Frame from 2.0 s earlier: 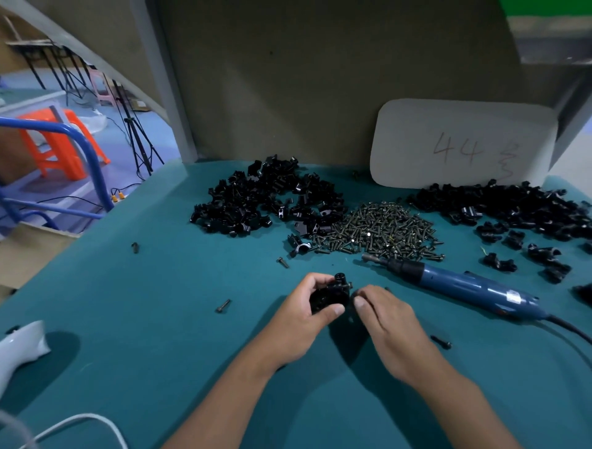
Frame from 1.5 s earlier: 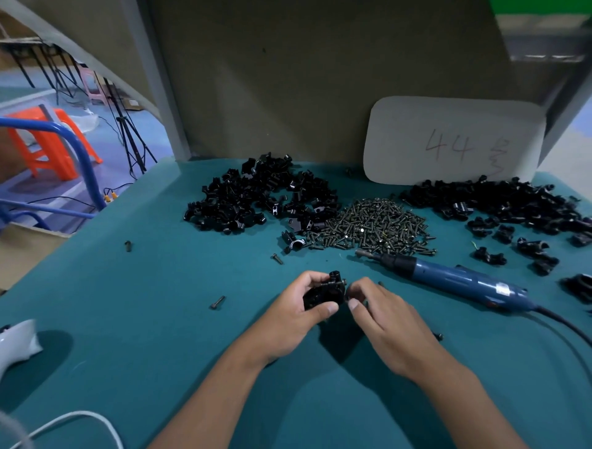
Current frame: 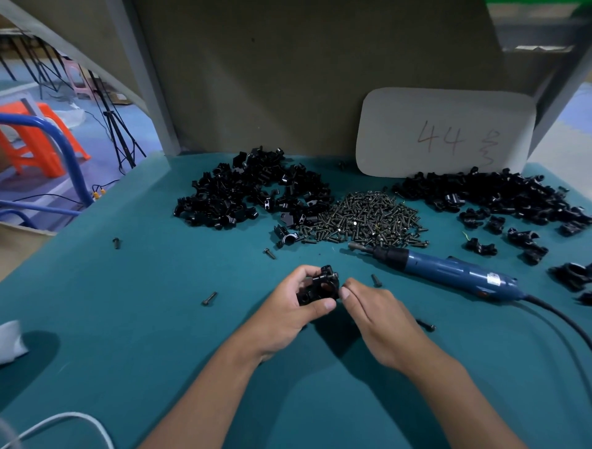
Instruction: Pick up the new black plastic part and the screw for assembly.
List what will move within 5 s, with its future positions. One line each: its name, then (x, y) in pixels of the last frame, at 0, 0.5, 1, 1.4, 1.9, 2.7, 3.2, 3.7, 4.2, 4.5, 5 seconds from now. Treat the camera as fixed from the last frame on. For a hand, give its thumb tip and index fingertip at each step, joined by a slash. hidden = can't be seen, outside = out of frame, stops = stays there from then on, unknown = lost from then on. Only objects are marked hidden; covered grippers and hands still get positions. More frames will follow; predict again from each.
black plastic clamp: (312, 292) (305, 290) (309, 293) (306, 292) (306, 291) (308, 289) (305, 286) (305, 285) (302, 284) (308, 288) (310, 289)
dark metal screw: hidden (335, 289) (337, 292) (338, 293) (337, 291) (339, 291) (340, 288) (342, 289) (349, 275) (371, 283) (375, 286)
left hand: (335, 301)/(330, 281) (329, 299)/(325, 278) (331, 300)/(327, 278) (328, 300)/(324, 277) (328, 295)/(324, 273) (328, 297)/(318, 275) (328, 294)/(317, 272) (330, 293)/(319, 271) (329, 293)/(316, 271) (332, 296)/(325, 269) (333, 291)/(330, 272)
right hand: (342, 290)/(353, 309) (338, 289)/(344, 303) (337, 295)/(345, 301) (339, 298)/(339, 295) (334, 295)/(339, 292) (336, 295)/(341, 297) (343, 295)/(342, 284) (330, 295)/(339, 286) (354, 277)/(349, 276) (350, 277)/(351, 292) (336, 283)/(355, 283)

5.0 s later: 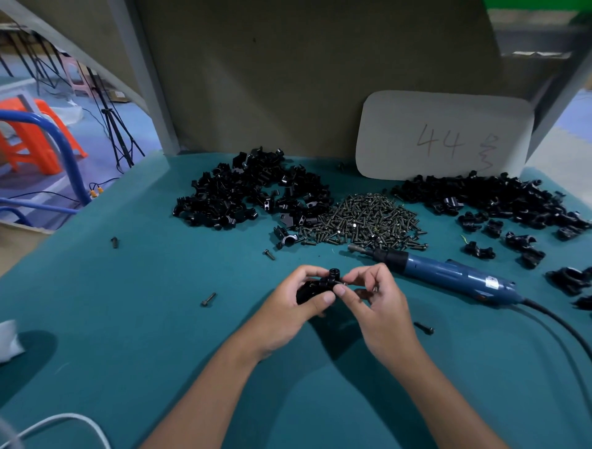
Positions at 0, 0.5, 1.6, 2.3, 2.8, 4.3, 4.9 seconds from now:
dark metal screw: (376, 289) (385, 291) (379, 294) (376, 296) (375, 292) (370, 294) (353, 295)
left hand: (333, 294)/(330, 274) (328, 289)/(330, 277) (328, 288)/(328, 272) (333, 294)/(333, 286) (332, 293)/(332, 284) (327, 290)/(327, 285) (335, 295)/(335, 289)
right hand: (336, 285)/(356, 285) (335, 295)/(371, 293) (342, 286)/(370, 297) (338, 285)/(370, 298) (343, 290)/(369, 296) (341, 287)/(365, 294) (339, 282)/(345, 296)

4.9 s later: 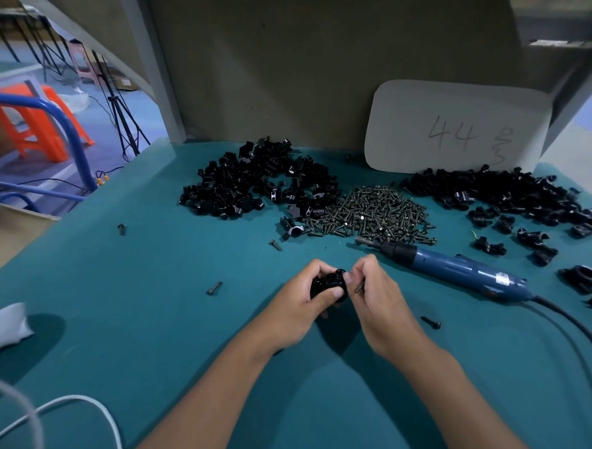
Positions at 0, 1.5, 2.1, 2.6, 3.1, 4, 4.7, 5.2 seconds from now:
black plastic clamp: (322, 285) (319, 281) (317, 281) (318, 280) (319, 283) (325, 285) (318, 280) (310, 269)
black plastic ball-joint bracket: (340, 281) (337, 277) (338, 276) (339, 276) (340, 279) (349, 287) (340, 289) (359, 272)
dark metal screw: (360, 287) (369, 281) (377, 279) (381, 279) (376, 280) (369, 276) (370, 280) hidden
left hand: (342, 286)/(342, 281) (341, 282)/(339, 278) (342, 285)/(341, 276) (342, 285)/(341, 275) (334, 281)/(338, 272) (338, 287)/(343, 278) (330, 277)/(335, 268) (312, 265)/(318, 256)
right hand: (346, 274)/(353, 288) (349, 281)/(365, 279) (349, 278)/(371, 279) (346, 279)/(377, 281) (349, 274)/(372, 282) (356, 267)/(365, 279) (348, 277)/(366, 282) (352, 280)/(386, 277)

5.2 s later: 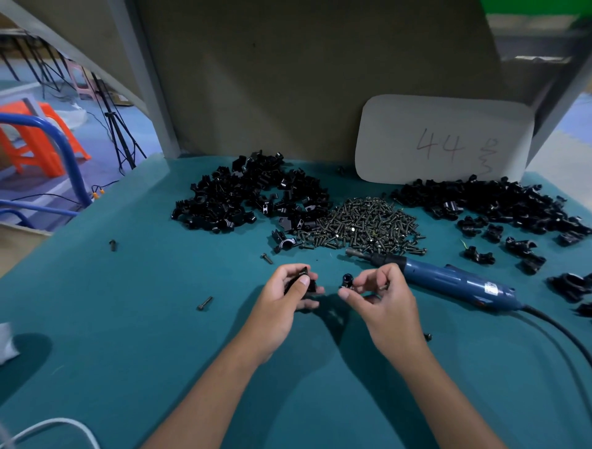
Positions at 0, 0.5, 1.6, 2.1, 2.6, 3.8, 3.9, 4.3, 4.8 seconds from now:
black plastic clamp: (301, 282) (300, 278) (304, 290) (296, 285) (299, 289) (303, 314) stops
black plastic ball-joint bracket: (349, 284) (327, 299) (326, 291) (322, 294) (325, 303) (353, 300) (351, 302) (348, 316) (348, 316)
black plastic clamp: (283, 241) (283, 241) (283, 241) (283, 241) (283, 241) (283, 241) (285, 237) (268, 231) (269, 292)
left hand: (302, 278)/(309, 269) (288, 270)/(301, 264) (327, 294)/(314, 270) (318, 293)/(306, 264) (324, 309)/(320, 267) (270, 220)/(259, 210) (294, 236)/(283, 225) (281, 221)/(277, 233) (253, 285)/(266, 284)
right hand: (342, 293)/(375, 289) (328, 303)/(350, 303) (333, 290)/(356, 294) (332, 292)/(357, 298) (336, 292)/(360, 299) (351, 281)/(366, 298) (346, 287)/(363, 300) (353, 285)/(365, 300) (354, 278)/(368, 294)

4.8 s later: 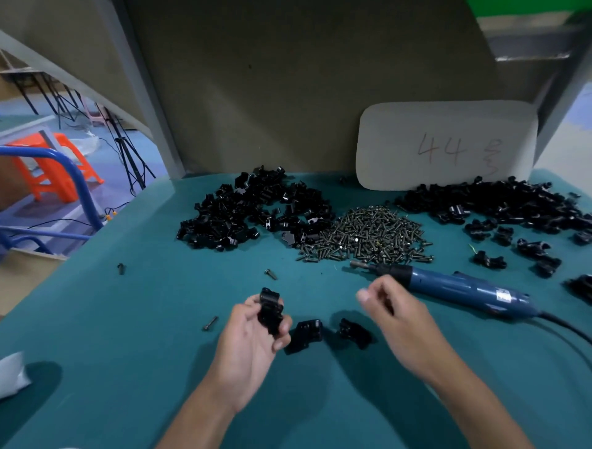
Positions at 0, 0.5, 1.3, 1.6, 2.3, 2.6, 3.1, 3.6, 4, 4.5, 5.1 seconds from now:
black plastic ball-joint bracket: (355, 332) (336, 293) (328, 306) (325, 305) (316, 311) (315, 312) (315, 313) (316, 314) (314, 312) (313, 312) (306, 306)
black plastic clamp: (270, 311) (290, 309) (291, 317) (292, 318) (288, 325) (286, 327) (286, 327) (287, 328) (286, 326) (286, 325) (281, 321)
left hand: (256, 303)/(269, 302) (292, 312)/(302, 303) (309, 320)/(306, 292) (308, 321)/(303, 295) (308, 317)/(313, 297) (308, 317)/(311, 299) (308, 315)/(312, 298) (310, 318)/(312, 302) (308, 314)/(311, 299) (308, 315)/(311, 299) (300, 309)/(302, 297)
right hand: (357, 293)/(372, 308) (334, 308)/(339, 294) (333, 311)/(330, 305) (330, 315)/(329, 309) (320, 327)/(318, 305) (319, 328)/(318, 307) (317, 329)/(319, 311) (312, 328)/(319, 312) (322, 321)/(322, 306) (321, 319)/(320, 305) (350, 297)/(340, 288)

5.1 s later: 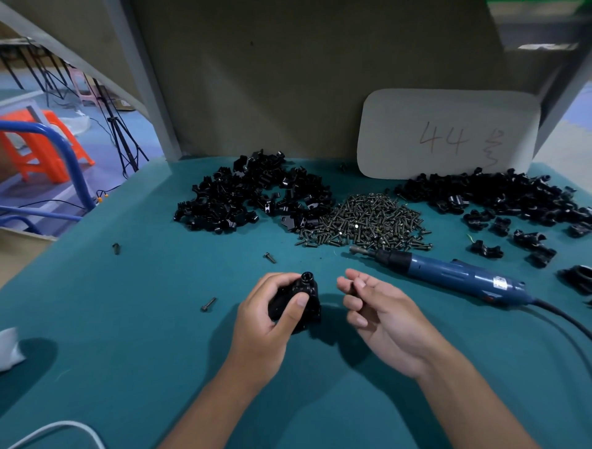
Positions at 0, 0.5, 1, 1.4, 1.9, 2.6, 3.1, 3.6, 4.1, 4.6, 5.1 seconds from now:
black plastic ball-joint bracket: (308, 287) (312, 290) (313, 291) (312, 289) (313, 290) (315, 292) (319, 296) (315, 294) (322, 297) (325, 301) (286, 267)
black plastic clamp: (285, 299) (288, 302) (290, 302) (288, 301) (290, 302) (291, 303) (297, 305) (291, 302) (299, 307) (302, 310) (269, 286)
dark metal screw: (353, 288) (342, 292) (325, 290) (324, 290) (323, 292) (324, 294) (326, 294) (329, 294) hidden hidden hidden
left hand: (302, 290)/(304, 279) (306, 294)/(308, 283) (308, 294)/(308, 283) (306, 292)/(307, 281) (307, 293)/(308, 282) (310, 296)/(309, 283) (316, 300)/(314, 286) (311, 297)/(310, 283) (318, 301)/(317, 287) (321, 305)/(321, 292) (289, 284)/(290, 267)
right hand: (351, 280)/(341, 272) (346, 282)/(340, 281) (331, 290)/(327, 279) (327, 291)/(325, 281) (330, 295)/(325, 285) (329, 291)/(327, 295) (330, 288)/(325, 301) (331, 291)/(328, 288) (333, 289)/(343, 319) (333, 293)/(344, 324) (346, 294)/(339, 273)

